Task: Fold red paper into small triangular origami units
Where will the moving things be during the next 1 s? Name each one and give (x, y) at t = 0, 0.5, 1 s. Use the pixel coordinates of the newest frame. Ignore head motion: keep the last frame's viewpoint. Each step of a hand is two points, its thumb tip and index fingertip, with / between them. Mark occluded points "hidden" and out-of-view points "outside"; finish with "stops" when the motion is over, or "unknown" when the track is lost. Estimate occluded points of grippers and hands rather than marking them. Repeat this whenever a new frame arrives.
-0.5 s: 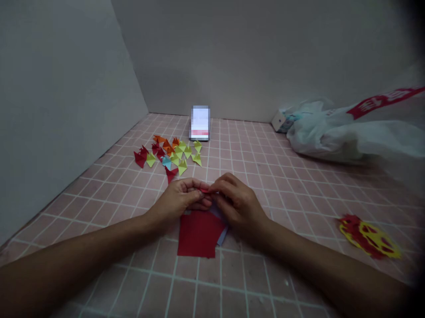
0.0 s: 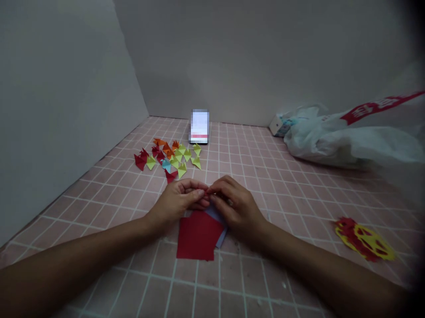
left hand: (209, 192)/(206, 190) (210, 195)/(207, 189) (210, 194)/(203, 202)
right hand: (213, 195)/(208, 197) (210, 196)/(213, 202) (210, 200)/(216, 206)

